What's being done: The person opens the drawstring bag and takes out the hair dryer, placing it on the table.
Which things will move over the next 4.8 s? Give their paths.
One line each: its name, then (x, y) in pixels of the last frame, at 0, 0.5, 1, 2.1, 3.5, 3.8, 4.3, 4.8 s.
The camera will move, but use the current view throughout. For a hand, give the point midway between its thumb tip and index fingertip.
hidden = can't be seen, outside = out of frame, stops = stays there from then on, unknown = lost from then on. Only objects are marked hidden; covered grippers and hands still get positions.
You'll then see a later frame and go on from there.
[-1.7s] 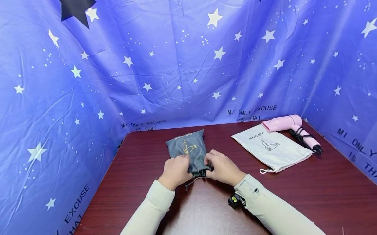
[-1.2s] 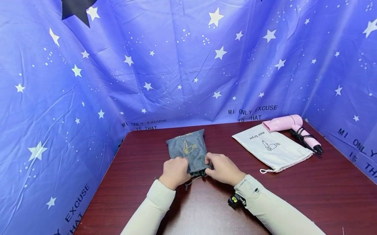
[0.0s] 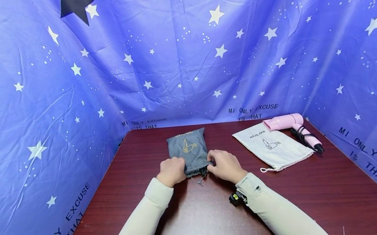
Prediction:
left hand: (186, 173) (185, 173) (182, 174) (184, 177) (187, 178) (188, 180) (192, 182) (198, 183)
right hand: (215, 165) (216, 164) (217, 163) (220, 160) (222, 160) (220, 162) (215, 164) (218, 165)

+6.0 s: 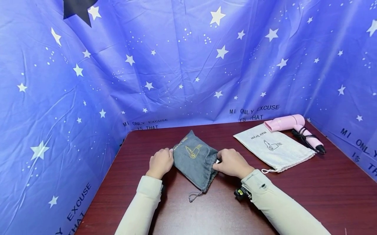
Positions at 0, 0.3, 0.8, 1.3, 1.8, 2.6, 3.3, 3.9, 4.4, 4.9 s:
white hair dryer with black cord: (217, 161) (218, 161) (218, 161) (218, 162) hidden hidden (222, 162) (223, 163) stops
right hand: (224, 165) (224, 165) (222, 162) (222, 163) (222, 164) (223, 162) (229, 168) (231, 168) (233, 168) (235, 169)

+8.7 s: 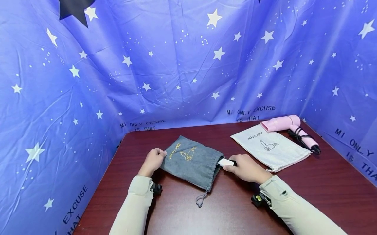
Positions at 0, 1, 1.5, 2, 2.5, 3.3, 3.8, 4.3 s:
gray drawstring bag: (192, 163) (189, 163) (189, 163) (187, 163) (186, 163) stops
white hair dryer with black cord: (223, 163) (220, 161) (219, 161) (219, 161) (217, 162) stops

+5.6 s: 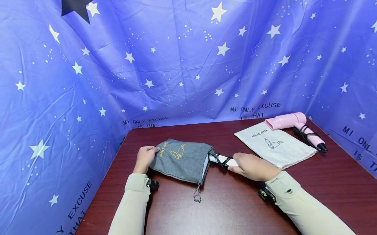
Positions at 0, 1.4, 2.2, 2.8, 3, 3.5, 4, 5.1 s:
left hand: (163, 150) (162, 152) (160, 155) (156, 157) (155, 157) (163, 154) (166, 147) (165, 151)

